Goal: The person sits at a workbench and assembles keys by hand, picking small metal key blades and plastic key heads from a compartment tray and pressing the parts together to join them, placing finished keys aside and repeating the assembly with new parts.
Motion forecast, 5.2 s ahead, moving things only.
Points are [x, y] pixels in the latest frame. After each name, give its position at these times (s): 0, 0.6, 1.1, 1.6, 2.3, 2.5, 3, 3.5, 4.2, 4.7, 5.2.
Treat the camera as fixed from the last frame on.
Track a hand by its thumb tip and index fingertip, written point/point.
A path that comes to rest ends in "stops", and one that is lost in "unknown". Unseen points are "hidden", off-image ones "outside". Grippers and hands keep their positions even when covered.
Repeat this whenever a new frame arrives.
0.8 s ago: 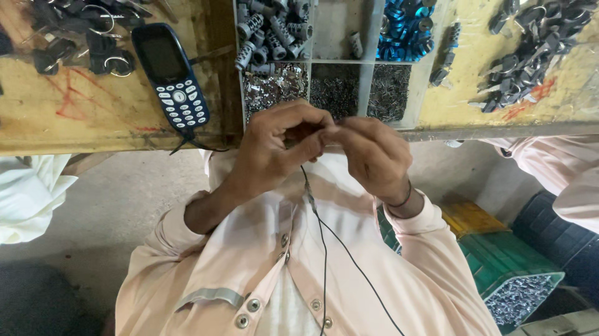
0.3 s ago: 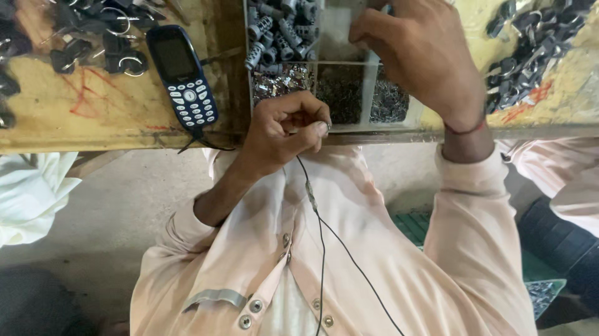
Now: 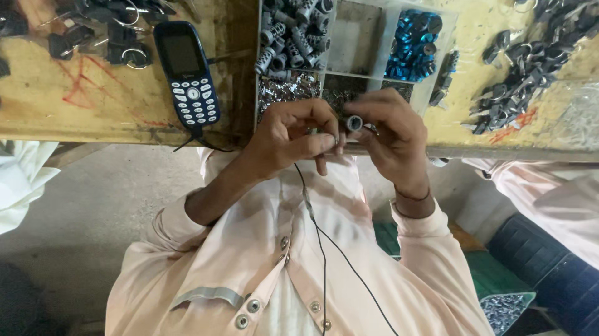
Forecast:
grey slotted lock cylinder: [355, 123] [341, 124] [345, 137] [340, 131] [345, 140] [344, 139] [344, 141] [344, 144] [343, 153] hidden hidden
shiny blue lock cap: hidden hidden hidden hidden [358, 138] [360, 139] [355, 143] [350, 146] [347, 148] hidden hidden
black keys with blue-capped cylinder: [443, 82] [443, 82] [443, 82] [443, 82] [443, 82] [443, 82] [443, 82] [459, 98] [359, 116] hidden hidden
left hand: [329, 137]/[331, 136] [331, 135]/[324, 135] [344, 151]/[340, 126] [337, 141]/[339, 132] [329, 158]/[332, 148] [332, 155]/[335, 147] [336, 159]/[351, 140] [339, 151]/[353, 131] [341, 156]/[339, 143] [289, 110]/[282, 111] [308, 123]/[310, 107]
right hand: [357, 126]/[353, 107] [357, 132]/[344, 118] [340, 140]/[350, 110] [436, 46]/[438, 54] [363, 144]/[366, 127] [366, 138]/[362, 133] [343, 147]/[353, 128] [442, 106]/[460, 98] [337, 171]/[357, 130] [334, 122]/[338, 109] [341, 115]/[340, 111]

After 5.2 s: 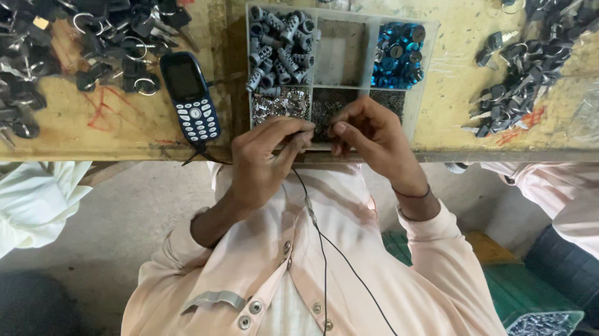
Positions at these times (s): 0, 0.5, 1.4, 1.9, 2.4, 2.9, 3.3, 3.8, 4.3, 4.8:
left hand: [306, 135]/[306, 120] [324, 142]/[332, 128] [325, 141]/[327, 129] [325, 154]/[327, 149] [324, 143]/[324, 140] [325, 147]/[323, 142] [337, 152]/[339, 144] [335, 161]/[339, 154] [328, 168]/[331, 163] [319, 141]/[319, 139]
right hand: [339, 125]/[338, 123] [341, 133]/[340, 130] [345, 134]/[346, 131] [338, 147]/[340, 130] [380, 123]/[387, 118] [386, 124]/[391, 120] [356, 156]/[361, 150] [351, 163]/[351, 161] [332, 169]/[339, 160] [337, 30]/[345, 30]

